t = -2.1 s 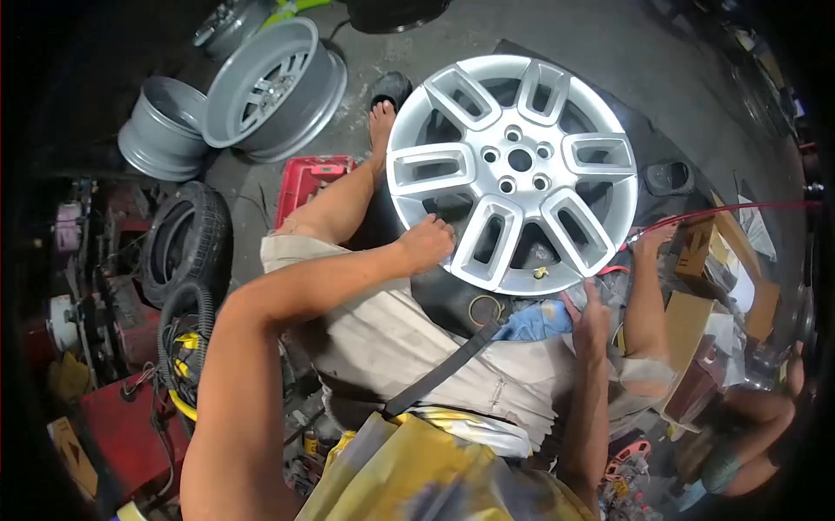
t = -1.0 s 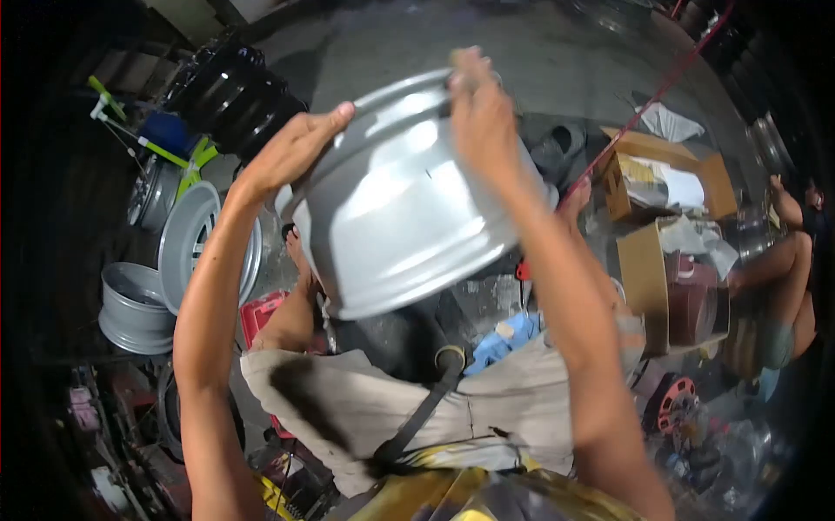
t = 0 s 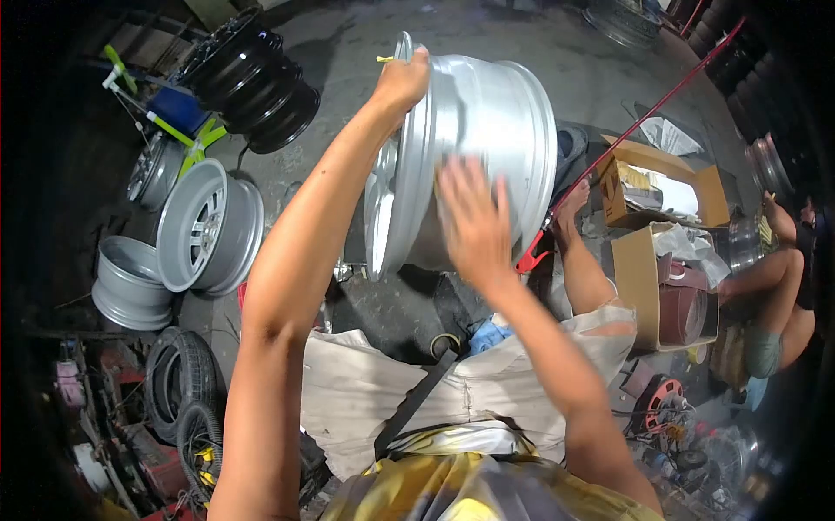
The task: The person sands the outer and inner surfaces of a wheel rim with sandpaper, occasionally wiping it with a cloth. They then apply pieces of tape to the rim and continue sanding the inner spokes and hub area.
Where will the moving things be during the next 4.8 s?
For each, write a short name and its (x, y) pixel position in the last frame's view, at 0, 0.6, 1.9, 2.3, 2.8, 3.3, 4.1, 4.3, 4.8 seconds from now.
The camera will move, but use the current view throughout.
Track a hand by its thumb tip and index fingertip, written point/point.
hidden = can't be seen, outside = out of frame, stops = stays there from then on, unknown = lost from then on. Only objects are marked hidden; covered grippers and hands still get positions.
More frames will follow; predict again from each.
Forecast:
silver alloy wheel rim: (459, 163) (459, 162) (354, 204) (371, 216) (388, 216) (382, 231) (381, 187) (379, 191) (376, 179)
gray sandpaper pad with yellow backing: (457, 172) (484, 209) (350, 207) (327, 255) (264, 206) (299, 247) (348, 299) (278, 147) (332, 174)
left hand: (420, 50)/(422, 80) (427, 66)/(416, 90) (291, 219)/(331, 202) (320, 256)/(354, 251) (353, 268)/(370, 263) (365, 286)/(384, 307) (311, 192)/(336, 192) (307, 195)/(334, 194) (304, 165)/(329, 169)
right hand: (451, 212)/(446, 175) (481, 245)/(478, 210) (365, 242)/(342, 209) (339, 290)/(321, 259) (271, 232)/(268, 202) (269, 150)/(296, 149) (355, 316)/(342, 287) (270, 158)/(273, 143) (347, 197)/(327, 171)

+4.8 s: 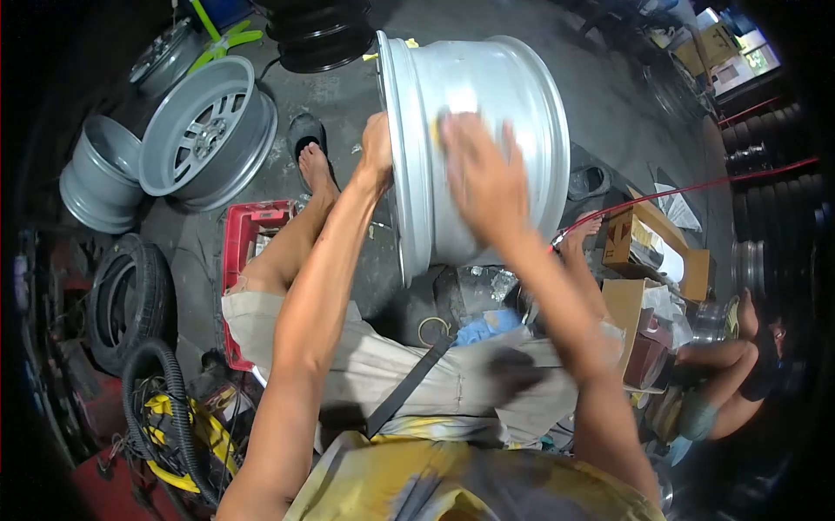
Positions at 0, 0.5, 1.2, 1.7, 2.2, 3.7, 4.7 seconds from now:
silver alloy wheel rim: (474, 154) (472, 147) (476, 156) (473, 163) (477, 168) (451, 150) (396, 150)
gray sandpaper pad with yellow backing: (450, 130) (512, 202) (539, 119) (555, 210) (539, 76) (437, 305) (561, 315)
left hand: (401, 102)/(423, 119) (405, 89)/(421, 103) (426, 141)/(427, 151) (422, 151)/(435, 183) (433, 179)/(445, 193) (410, 127)/(433, 157) (306, 84)/(299, 88)
right hand: (455, 162)/(446, 125) (508, 231)/(510, 195) (542, 141)/(540, 112) (553, 232)/(557, 202) (551, 89)/(537, 71) (441, 322)/(436, 295) (572, 311)/(562, 303)

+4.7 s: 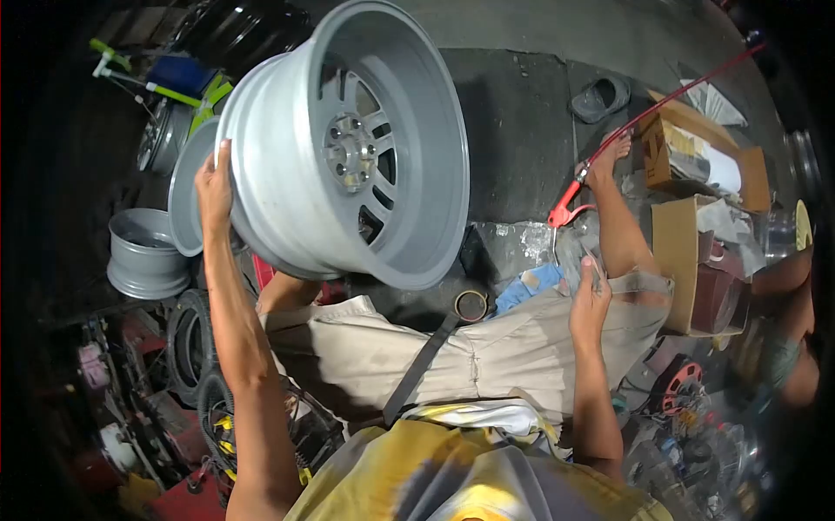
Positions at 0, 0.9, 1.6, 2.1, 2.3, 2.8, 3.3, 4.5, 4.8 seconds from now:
silver alloy wheel rim: (342, 150) (350, 145) (352, 139) (354, 134) (353, 134) (349, 158) (347, 158) (346, 155) (340, 155)
gray sandpaper pad with yellow backing: (581, 267) (565, 264) (570, 261) (570, 262) (568, 262) (382, 271) (394, 243) (316, 152) (354, 97)
left hand: (227, 143)/(233, 143) (233, 109)/(243, 120) (236, 93)/(253, 106) (255, 85)/(264, 100) (267, 94)/(270, 108) (259, 117)/(261, 122) (258, 105)/(263, 107) (240, 86)/(235, 97) (234, 95)/(230, 105)
right hand: (591, 260)/(581, 251) (581, 259)/(572, 256) (568, 267)/(577, 254) (570, 266)/(571, 256) (570, 268)/(570, 262) (405, 289)/(384, 271) (390, 255)/(388, 253) (317, 178)/(313, 148) (342, 102)/(342, 105)

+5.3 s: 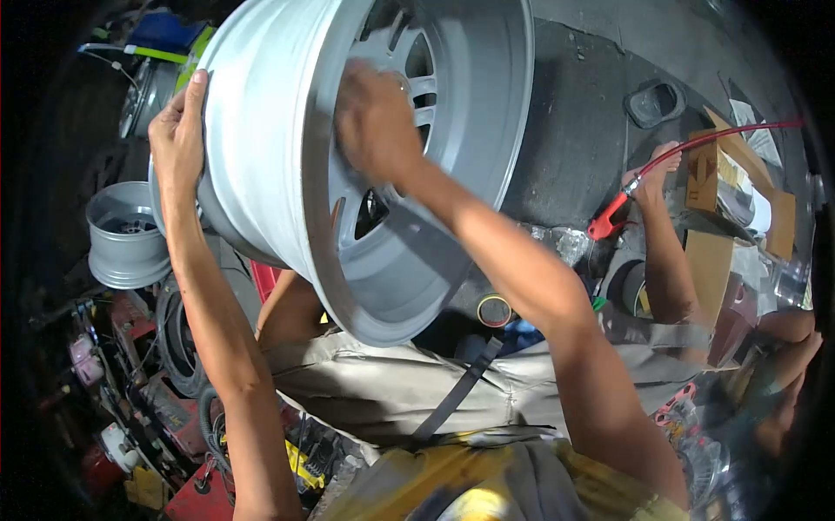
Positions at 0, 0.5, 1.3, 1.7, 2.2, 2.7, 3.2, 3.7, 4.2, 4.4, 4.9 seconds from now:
silver alloy wheel rim: (363, 150) (365, 153) (364, 156) (367, 161) (366, 162) (357, 159) (346, 193) (348, 200) (355, 194) (357, 201) (354, 190)
gray sandpaper pad with yellow backing: (355, 76) (412, 146) (345, 61) (348, 80) (358, 61) (395, 212) (409, 134) (399, 114) (395, 117) (364, 64) (347, 93)
left hand: (200, 77)/(198, 87) (195, 80)/(196, 92) (202, 71)/(198, 85) (199, 77)/(200, 87) (191, 88)/(198, 94) (184, 119)/(191, 121) (178, 150)/(187, 147) (181, 168)/(184, 158) (183, 155)/(190, 149) (184, 159)/(193, 151) (177, 147)/(183, 143)
right hand: (339, 110)/(338, 88) (415, 138)/(397, 153) (323, 92)/(336, 64) (348, 120)/(346, 91) (360, 77)/(347, 60) (413, 186)/(398, 198) (412, 132)/(400, 144) (404, 104)/(394, 127) (404, 115)/(393, 124) (366, 71)/(362, 67) (350, 103)/(350, 92)

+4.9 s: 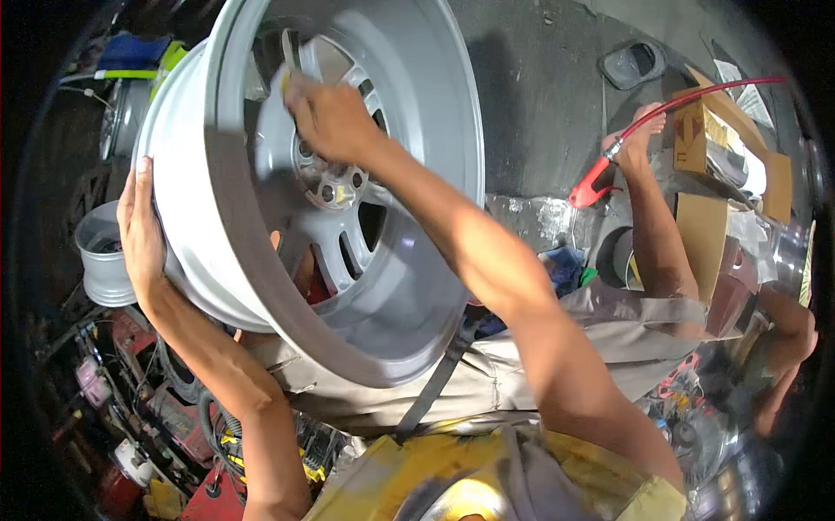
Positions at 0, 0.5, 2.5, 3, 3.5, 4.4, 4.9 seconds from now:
silver alloy wheel rim: (313, 180) (311, 176) hidden hidden (307, 195) stops
gray sandpaper pad with yellow backing: (294, 86) (272, 104) (236, 240) (300, 227) (421, 199) (378, 167) (378, 153)
right hand: (296, 95)/(297, 85) (266, 113)/(270, 105) (278, 287)/(234, 270) (350, 252)/(321, 245) (406, 210)/(404, 215) (380, 160)/(369, 175) (380, 146)/(380, 154)

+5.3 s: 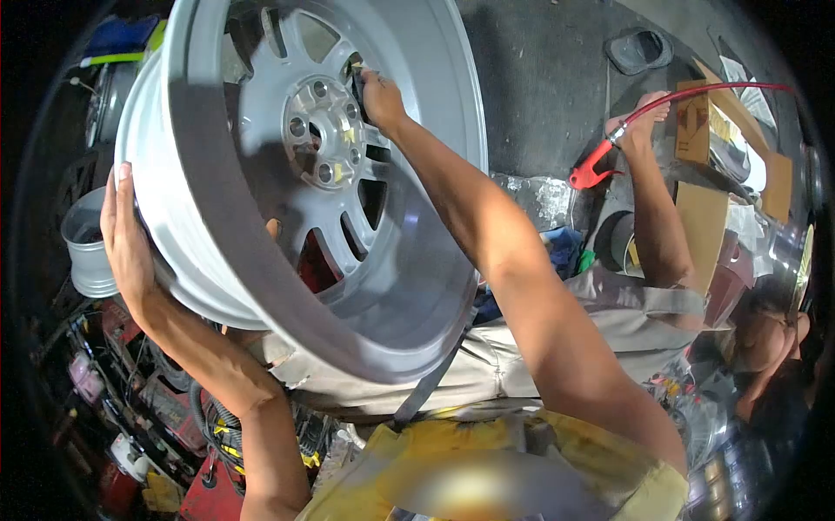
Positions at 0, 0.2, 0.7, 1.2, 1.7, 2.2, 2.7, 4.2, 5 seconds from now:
silver alloy wheel rim: (303, 172) (304, 167) (305, 162) (306, 168) (311, 166) (312, 158) (309, 162) (316, 164) (319, 177)
gray sandpaper pad with yellow backing: (359, 83) (392, 135) (357, 94) (250, 130) (354, 215) (415, 143) (401, 161) (332, 56) (287, 65)
left hand: (122, 174)/(126, 164) (120, 172)/(123, 161) (121, 173)/(127, 162) (123, 177)/(129, 169) (120, 166)/(129, 158) (120, 160)/(141, 143) (123, 118)/(123, 121) (136, 108)/(141, 105) (133, 113)/(146, 106)
right hand: (365, 77)/(357, 91) (407, 108)/(389, 116) (357, 86)/(350, 93) (282, 173)/(248, 149) (348, 191)/(357, 219) (427, 152)/(424, 149) (401, 174)/(400, 168) (316, 53)/(320, 47) (289, 75)/(293, 68)

